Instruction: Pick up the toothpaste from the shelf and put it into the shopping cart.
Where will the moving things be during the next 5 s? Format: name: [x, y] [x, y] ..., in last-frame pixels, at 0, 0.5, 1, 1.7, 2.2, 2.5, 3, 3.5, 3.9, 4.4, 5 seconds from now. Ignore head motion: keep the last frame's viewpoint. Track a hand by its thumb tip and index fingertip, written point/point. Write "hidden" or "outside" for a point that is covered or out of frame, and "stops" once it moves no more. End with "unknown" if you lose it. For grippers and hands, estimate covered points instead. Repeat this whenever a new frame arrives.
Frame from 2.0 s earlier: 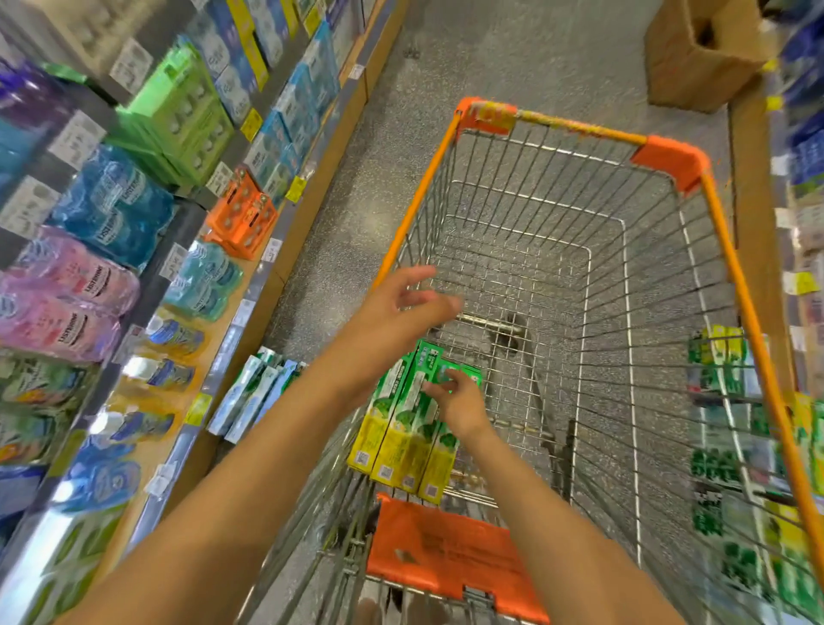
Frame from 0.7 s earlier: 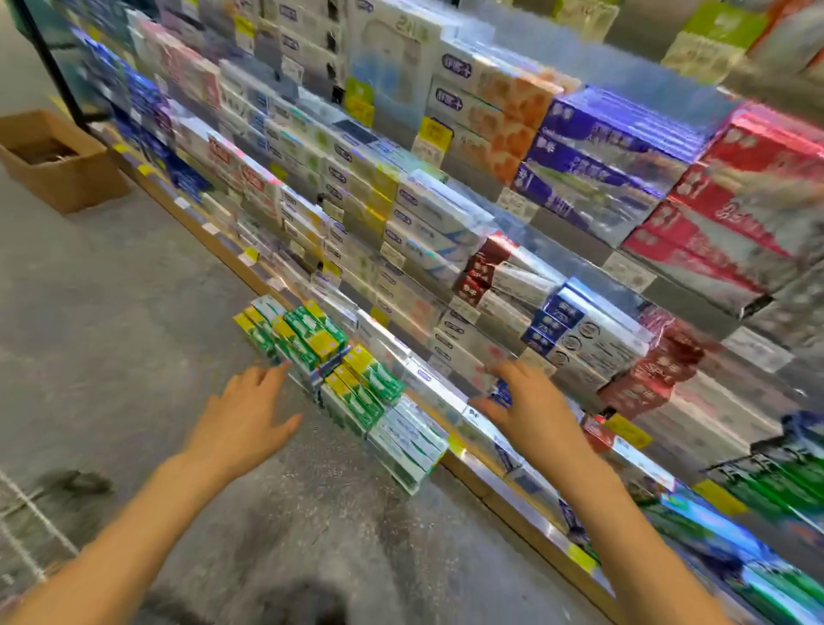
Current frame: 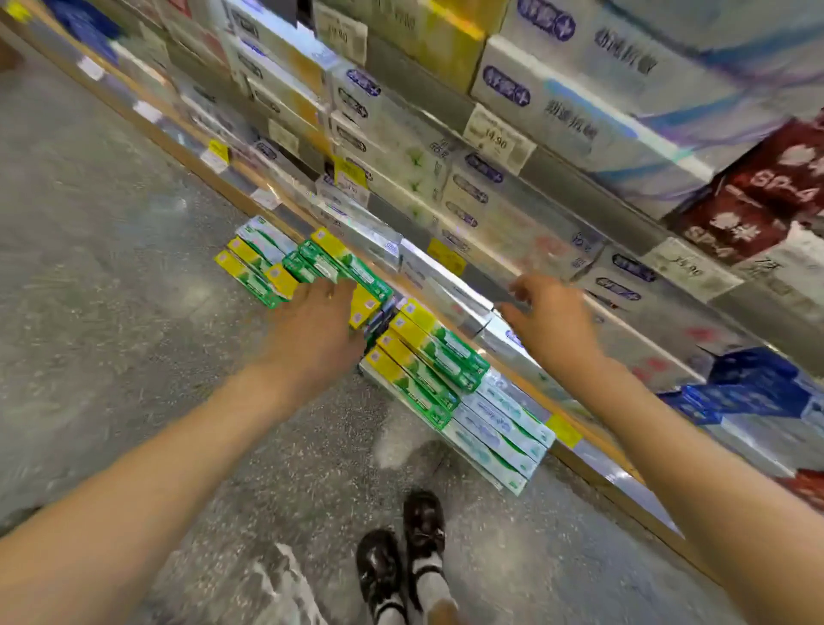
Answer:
green and yellow toothpaste box: [434, 353] [434, 353] [425, 348] [418, 331] [393, 313] [387, 315] [366, 238] hidden hidden hidden hidden
green and yellow toothpaste box: [444, 335] [444, 335] [444, 335] [444, 335] [440, 335] [439, 334] [450, 266] hidden hidden hidden hidden
left hand: [361, 324]/[348, 273] [391, 349]/[385, 323] [402, 353]/[393, 329] [446, 302]/[443, 312] [423, 304]/[416, 299] [414, 306]/[403, 296] [423, 226]/[401, 196] unknown
right hand: [501, 299]/[510, 289] [443, 360]/[461, 330] [432, 364]/[438, 350] [433, 317]/[413, 321] [443, 338]/[454, 316] [457, 348]/[458, 339] [476, 227]/[435, 218] unknown

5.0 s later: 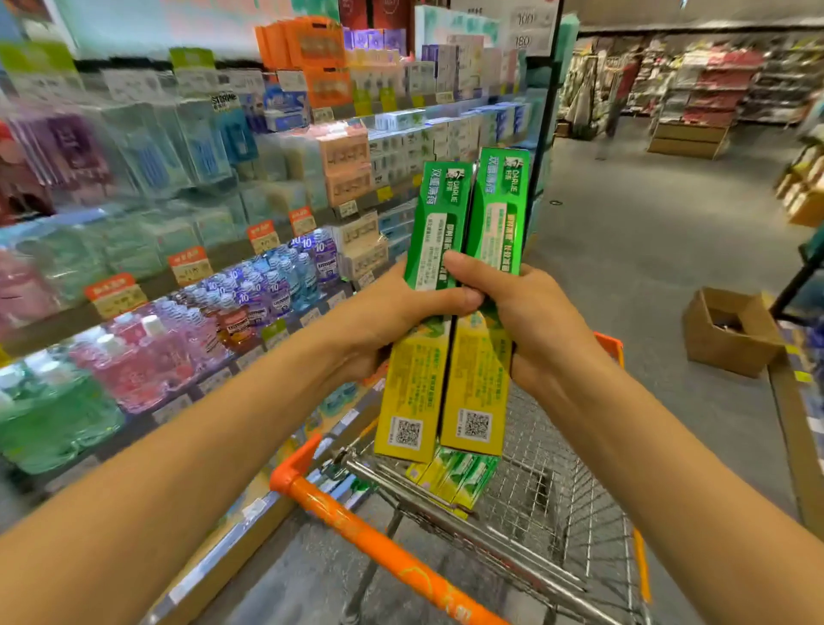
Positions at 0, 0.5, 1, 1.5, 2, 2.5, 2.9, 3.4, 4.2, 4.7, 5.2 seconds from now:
green and yellow toothpaste box: [426, 313] [476, 296] [461, 366] [463, 366] [471, 364] [470, 361] [472, 362] [498, 420] [472, 452] hidden hidden
green and yellow toothpaste box: [487, 303] [509, 288] [481, 353] [487, 419] [476, 416] [465, 412] [465, 412] [465, 412] hidden hidden hidden
left hand: [485, 311]/[488, 264] [510, 309]/[504, 284] [484, 377]/[480, 361] [483, 374]/[469, 360] [493, 377]/[483, 366] [489, 371]/[483, 361] [486, 381]/[487, 365] [477, 348]/[476, 342] [482, 350]/[480, 343] [664, 309]/[680, 281] outside
right hand: [435, 257]/[457, 257] [489, 284]/[492, 288] [472, 362]/[488, 365] [482, 426]/[504, 434] unknown

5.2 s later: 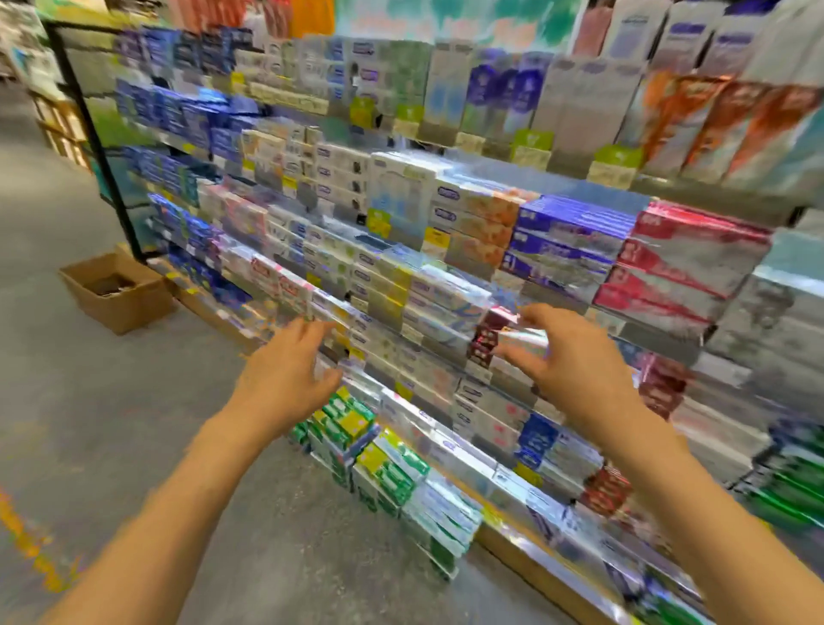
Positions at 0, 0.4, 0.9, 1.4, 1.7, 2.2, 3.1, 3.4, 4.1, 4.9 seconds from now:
green and yellow toothpaste box: [384, 477] [384, 477] [384, 477] [384, 477] [380, 474] [380, 475] [363, 459] [358, 453] [367, 452] [327, 187]
green and yellow toothpaste box: [393, 466] [393, 466] [393, 466] [393, 466] [393, 466] [393, 466] [386, 466] [395, 460] [379, 446] [354, 190]
left hand: [343, 366]/[334, 318] [377, 371]/[369, 339] [355, 391]/[349, 373] [365, 456]/[359, 449] [365, 462]/[361, 451] [366, 446]/[363, 438] [368, 453]/[372, 459] [367, 449]/[367, 445] [375, 450]/[379, 444] [344, 196]/[339, 182]
right hand: [494, 348]/[513, 315] [474, 353]/[487, 329] [408, 373]/[419, 367] [388, 461]/[391, 457] [376, 478]/[387, 462] [378, 476]/[383, 463] [390, 473]/[394, 467] [397, 458]/[390, 449] [383, 423]/[375, 409] [318, 170]/[320, 165]

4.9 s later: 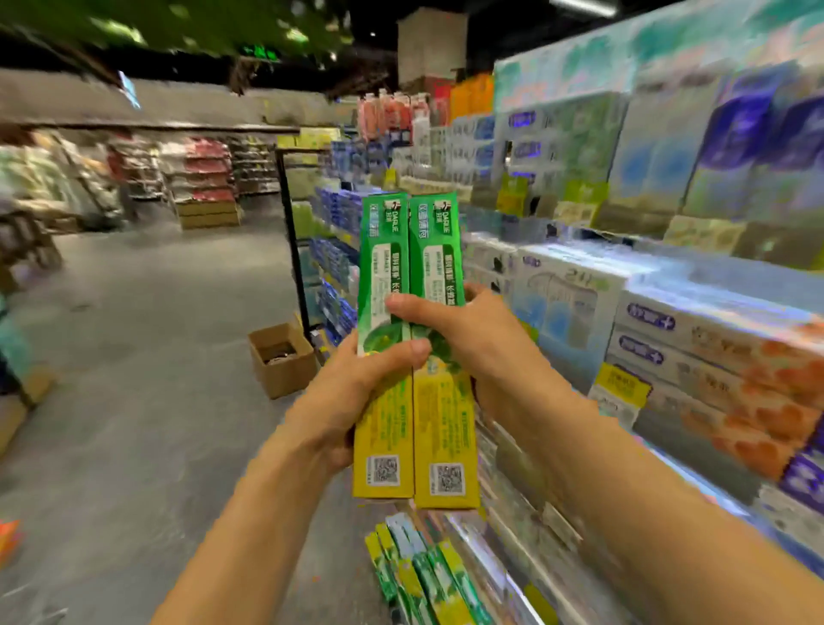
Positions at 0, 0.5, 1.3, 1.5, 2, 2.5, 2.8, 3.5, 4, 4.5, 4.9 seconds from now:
green and yellow toothpaste box: [385, 345] hidden hidden hidden hidden hidden hidden hidden outside outside hidden
green and yellow toothpaste box: [443, 350] hidden hidden hidden outside outside outside outside stops

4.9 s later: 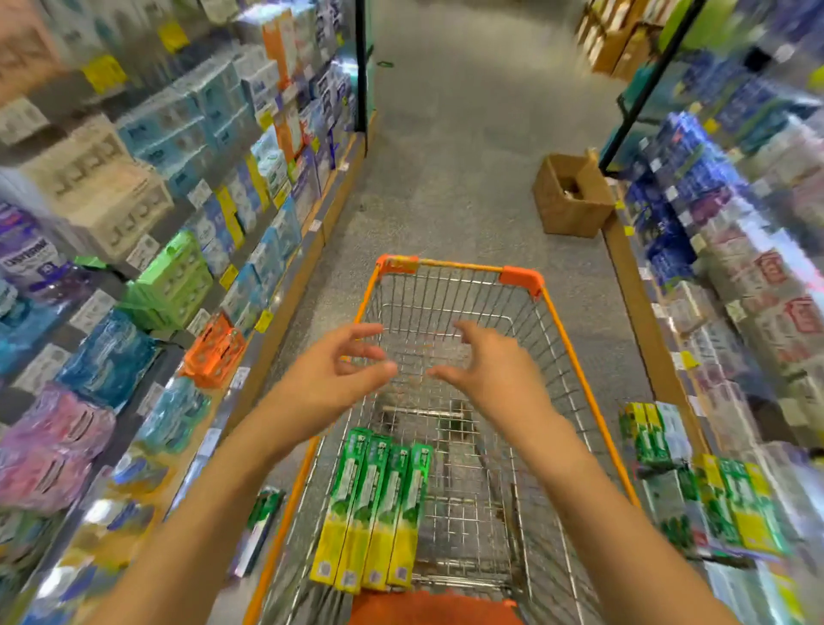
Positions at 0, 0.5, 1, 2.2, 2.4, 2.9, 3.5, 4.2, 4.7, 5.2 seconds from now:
left hand: [410, 367]/[392, 327] outside outside outside outside outside outside unknown
right hand: [425, 370]/[450, 322] outside unknown

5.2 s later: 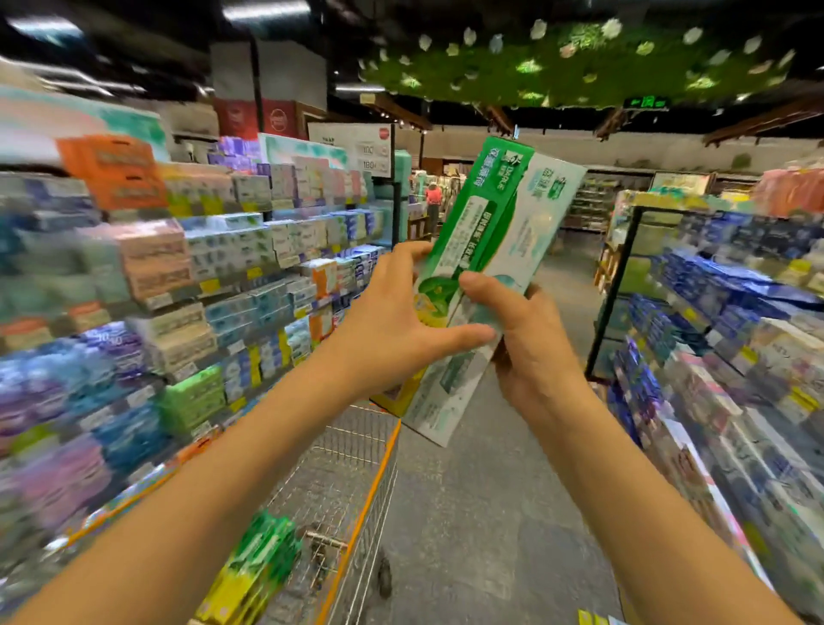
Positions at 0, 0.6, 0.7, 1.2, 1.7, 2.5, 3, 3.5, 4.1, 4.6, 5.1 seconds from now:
green and yellow toothpaste box: [453, 271] [88, 342] [113, 355] [206, 371] [263, 356] [262, 490] [232, 560] stops
white and teal toothpaste box: [496, 299] [91, 358] [110, 368] [194, 388] [207, 393] [206, 439] [225, 450] [265, 449] [287, 572] [281, 587] [248, 467]
left hand: [497, 325]/[453, 245] [104, 384]/[133, 316] [128, 406]/[157, 330] [201, 416]/[216, 361] [206, 426]/[227, 393] [204, 455]/[213, 442] [220, 471]/[230, 452] [263, 474]/[272, 460] [253, 487]/[257, 469] [257, 482]/[266, 470] [288, 427]/[300, 412]
right hand: [460, 281]/[463, 255] [125, 338]/[139, 327] [145, 351]/[165, 340] [228, 366]/[242, 361] [273, 352]/[295, 358] [273, 491]/[295, 483] [244, 556]/[265, 544] [260, 444]/[276, 449] [277, 570]/[298, 569] [283, 593]/[293, 582] [339, 451]/[355, 431]

